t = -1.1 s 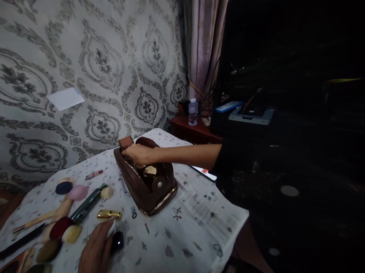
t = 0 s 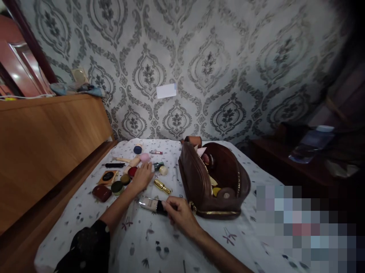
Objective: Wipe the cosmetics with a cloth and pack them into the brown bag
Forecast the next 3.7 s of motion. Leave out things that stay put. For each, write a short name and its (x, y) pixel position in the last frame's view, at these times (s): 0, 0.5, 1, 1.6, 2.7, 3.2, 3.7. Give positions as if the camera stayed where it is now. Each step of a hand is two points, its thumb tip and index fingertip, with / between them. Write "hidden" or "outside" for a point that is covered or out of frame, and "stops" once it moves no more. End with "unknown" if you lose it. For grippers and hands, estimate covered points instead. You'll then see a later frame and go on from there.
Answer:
white cloth: (152, 168) hidden hidden (150, 190) (142, 220) (125, 226) (153, 224)
dark green bottle: (156, 165) (154, 167) (155, 168) (173, 189) (160, 224) (149, 230) (163, 232)
left hand: (152, 171)/(152, 164) (154, 171)/(150, 167) (153, 173)/(150, 168) (159, 193)/(157, 185) (148, 227)/(147, 209) (130, 229)/(132, 218) (161, 231)/(162, 214)
right hand: (161, 202)/(169, 215) (161, 203)/(169, 215) (164, 202)/(169, 213) (170, 193)/(165, 190) (159, 222)/(164, 214) (160, 225)/(161, 217) (159, 231)/(160, 213)

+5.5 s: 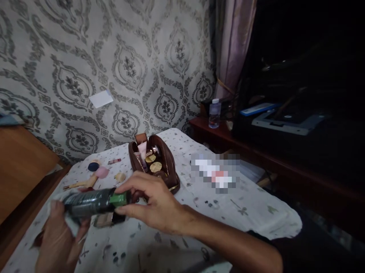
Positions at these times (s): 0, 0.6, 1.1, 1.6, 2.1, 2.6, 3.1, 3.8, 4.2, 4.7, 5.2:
white cloth: hidden (99, 204) (105, 209) (105, 211) (104, 211) (105, 211) (91, 213) (97, 221) (61, 193) (62, 188) (63, 182)
dark green bottle: (94, 202) (148, 151) (144, 159) (144, 159) (145, 158) (144, 158) (143, 153) stops
slim beige cosmetic tube: (76, 185) (76, 185) (76, 185) (76, 185) (76, 185) (76, 185) (76, 185) (76, 185) (76, 185) (84, 178) (72, 174)
right hand: (114, 210)/(114, 194) (147, 144)/(145, 143) (143, 155)/(141, 153) (144, 157)/(139, 156) (145, 155)/(139, 153) (145, 156)/(139, 155) (132, 154)/(131, 157) (116, 218)/(107, 210) (116, 212)/(109, 206) (121, 213)/(112, 204) (121, 214)/(111, 207)

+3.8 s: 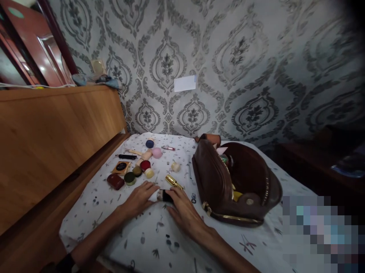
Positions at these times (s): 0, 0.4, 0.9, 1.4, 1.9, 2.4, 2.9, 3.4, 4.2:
white cloth: (153, 196) (126, 153) (132, 151) (140, 148) (146, 190) (135, 208) hidden hidden (137, 200)
slim beige cosmetic tube: (133, 152) (133, 152) (140, 150) (147, 144) (153, 186) (150, 202) (142, 196) (150, 202) (149, 206)
left hand: (156, 198)/(161, 189) (125, 157)/(131, 153) (136, 152)/(136, 150) (148, 150)/(147, 150) (159, 189)/(156, 181) (143, 210)/(139, 206) (158, 204)/(161, 206) (137, 191)/(139, 192) (138, 202)/(142, 198)
right hand: (171, 205)/(164, 192) (172, 200)/(167, 190) (175, 203)/(169, 190) (175, 204)/(168, 192) (158, 211)/(159, 196) (163, 215)/(157, 209) (162, 218)/(162, 216) (163, 213)/(162, 213) (162, 212)/(161, 215)

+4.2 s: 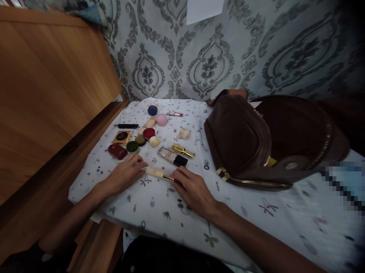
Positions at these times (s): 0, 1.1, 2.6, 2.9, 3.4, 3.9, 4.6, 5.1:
white cloth: (144, 169) (134, 162) (213, 174) hidden hidden hidden hidden hidden
slim beige cosmetic tube: (157, 174) (160, 161) outside outside (304, 67) (252, 111) hidden hidden
black cosmetic tube: (127, 126) (127, 126) (127, 126) (127, 126) (127, 126) (127, 126) (127, 126) (135, 126)
left hand: (145, 170)/(149, 167) (139, 152)/(139, 159) (225, 152)/(214, 141) (245, 156)/(282, 149) (272, 160)/(285, 148) (269, 162)/(288, 147) (176, 141)/(177, 137) (138, 128)/(137, 124)
right hand: (172, 179)/(171, 182) (177, 165)/(176, 171) unknown

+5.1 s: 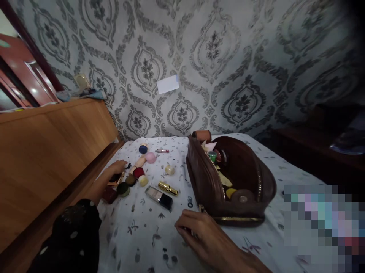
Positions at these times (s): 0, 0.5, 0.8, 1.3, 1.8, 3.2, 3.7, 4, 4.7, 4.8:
white cloth: hidden hidden (131, 209) (131, 219) hidden (125, 219) (122, 224) (137, 224) (125, 224) (120, 223)
black cosmetic tube: (127, 166) (127, 158) (145, 213) (145, 230) (128, 213) (141, 228) (140, 227) (145, 231) (140, 230) (138, 230)
left hand: (129, 168)/(128, 164) (127, 158)/(125, 153) (141, 198)/(142, 196) (139, 215)/(138, 207) (153, 234)/(156, 220) (128, 221)/(131, 218) (119, 223)/(126, 218) (140, 224)/(139, 219) (126, 224)/(126, 225) (123, 218)/(123, 221)
right hand: (181, 226)/(177, 236) (159, 220)/(152, 212) (156, 230)/(152, 203) (150, 246)/(154, 235) (158, 239)/(158, 239) (157, 236)/(156, 237) (155, 232)/(155, 234) (157, 234)/(156, 238) (154, 233)/(154, 236) (154, 233)/(153, 234)

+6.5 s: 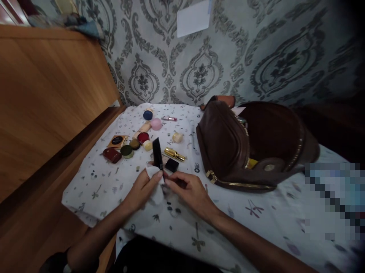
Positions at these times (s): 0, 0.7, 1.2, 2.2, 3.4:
white cloth: (155, 182) (141, 181) (178, 173) hidden hidden
black cosmetic tube: (157, 155) (169, 182) (227, 178) (304, 117) hidden
left hand: (163, 173)/(165, 176) (155, 161)/(154, 165) (190, 158)/(190, 156) (219, 164)/(266, 153) (197, 169)/(224, 156)
right hand: (165, 181)/(165, 183) (178, 189)/(169, 175) (284, 203)/(295, 180) (304, 111)/(303, 101) (296, 124)/(277, 122)

